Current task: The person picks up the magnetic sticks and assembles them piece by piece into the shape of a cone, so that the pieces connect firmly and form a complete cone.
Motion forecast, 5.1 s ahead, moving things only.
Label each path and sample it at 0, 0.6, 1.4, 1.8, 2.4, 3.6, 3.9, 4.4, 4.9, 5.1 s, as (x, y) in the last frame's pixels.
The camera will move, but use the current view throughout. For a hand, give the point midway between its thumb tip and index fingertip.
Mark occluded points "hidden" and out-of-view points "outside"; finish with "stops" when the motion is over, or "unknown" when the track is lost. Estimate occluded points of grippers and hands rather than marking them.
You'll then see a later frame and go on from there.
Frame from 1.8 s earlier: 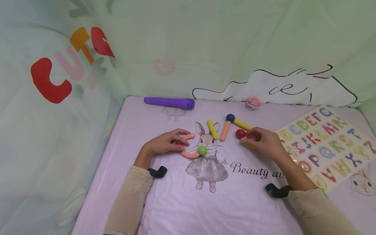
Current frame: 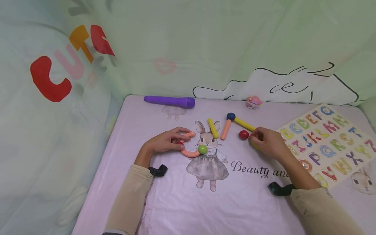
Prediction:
red magnetic ball: (180, 143) (180, 143) (179, 148) (178, 153) stops
curved peach magnetic stick: (187, 135) (187, 135) (186, 137) (183, 140) (181, 140) (177, 140) stops
curved yellow magnetic stick: (254, 143) (255, 142) (238, 136) (225, 141) (217, 143) (202, 134) (200, 128) (198, 132) (200, 135) (201, 135)
left hand: (196, 144) (196, 144) (195, 141) (195, 140) (192, 141) (194, 137) stops
right hand: (259, 137) (263, 133) (249, 137) (234, 140) (225, 140) (211, 135) (209, 131) (207, 133) (209, 135) (210, 136)

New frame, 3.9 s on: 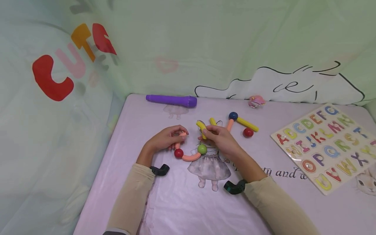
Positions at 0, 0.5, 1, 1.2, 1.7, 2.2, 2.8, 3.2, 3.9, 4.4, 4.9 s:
curved yellow magnetic stick: (202, 128) (200, 132) (202, 134) (203, 134) (203, 135) (203, 138) (204, 138) (204, 138) (204, 140) stops
right hand: (211, 131) (209, 132) (211, 135) (212, 135) (212, 137) (212, 138) (214, 139) (214, 139) (215, 141) (234, 136) (254, 127)

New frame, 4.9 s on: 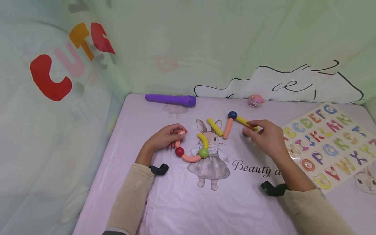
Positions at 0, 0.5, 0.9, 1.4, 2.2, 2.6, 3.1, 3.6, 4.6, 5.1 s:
red magnetic ball: (247, 132) (246, 132) (246, 133) (241, 130) (206, 129) (195, 131) (193, 129) stops
right hand: (253, 127) (255, 130) (254, 131) (248, 128) (213, 129) (203, 129) (202, 128) (201, 129) (208, 134) (208, 135)

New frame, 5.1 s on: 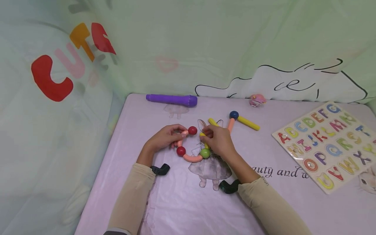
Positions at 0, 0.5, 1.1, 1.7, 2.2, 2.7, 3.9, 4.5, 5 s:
red magnetic ball: (181, 151) (181, 151) (181, 152) (181, 152) (181, 151) (188, 160) stops
red magnetic ball: (192, 131) (192, 130) (192, 131) (193, 131) (192, 130) (188, 137) stops
curved peach magnetic stick: (193, 159) (193, 159) (193, 159) (193, 158) (193, 158) (201, 161) stops
curved peach magnetic stick: (181, 138) (181, 137) (181, 138) (181, 137) (181, 137) (182, 148) stops
straight yellow magnetic stick: (248, 123) (248, 123) (248, 123) (248, 123) (248, 123) (248, 123) (248, 123) (244, 120) (241, 118)
right hand: (210, 135) (209, 133) (209, 133) (208, 133) (209, 134) (207, 137) (222, 127) (245, 111) (246, 117)

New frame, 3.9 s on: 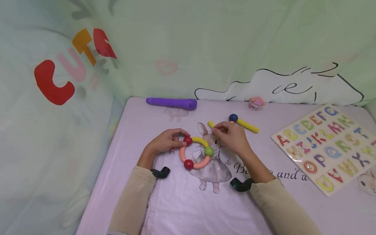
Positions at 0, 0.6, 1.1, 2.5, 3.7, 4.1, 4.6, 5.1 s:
straight yellow magnetic stick: (248, 125) (244, 123) (240, 121) (248, 124) (253, 127) (245, 128) (234, 128) (222, 129)
right hand: (222, 130) (244, 113) (245, 119) (247, 120) (255, 127) (247, 129) (237, 131) (229, 133)

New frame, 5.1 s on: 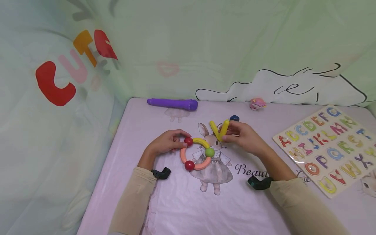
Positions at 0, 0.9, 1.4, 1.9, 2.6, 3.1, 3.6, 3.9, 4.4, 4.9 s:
green magnetic ball: (210, 153) (210, 153) (210, 153) (210, 153) (209, 153) (207, 154) (210, 149) (210, 148) (203, 161) (204, 163)
red magnetic ball: (190, 166) (190, 166) (190, 166) (190, 166) (190, 166) (187, 164) (192, 163) (193, 163) (180, 163) (180, 163)
curved peach magnetic stick: (203, 165) (203, 165) (203, 165) (203, 165) (203, 165) (201, 165) (205, 162) (206, 161) (193, 169) (192, 169)
straight yellow magnetic stick: (223, 130) (212, 138) (212, 138) (212, 139) (211, 143) (209, 147) (216, 140) (215, 139) (205, 154) (206, 156)
right hand: (229, 134) (219, 143) (219, 144) (219, 144) (218, 147) (217, 153) (220, 148) (220, 148) (215, 161) (223, 133)

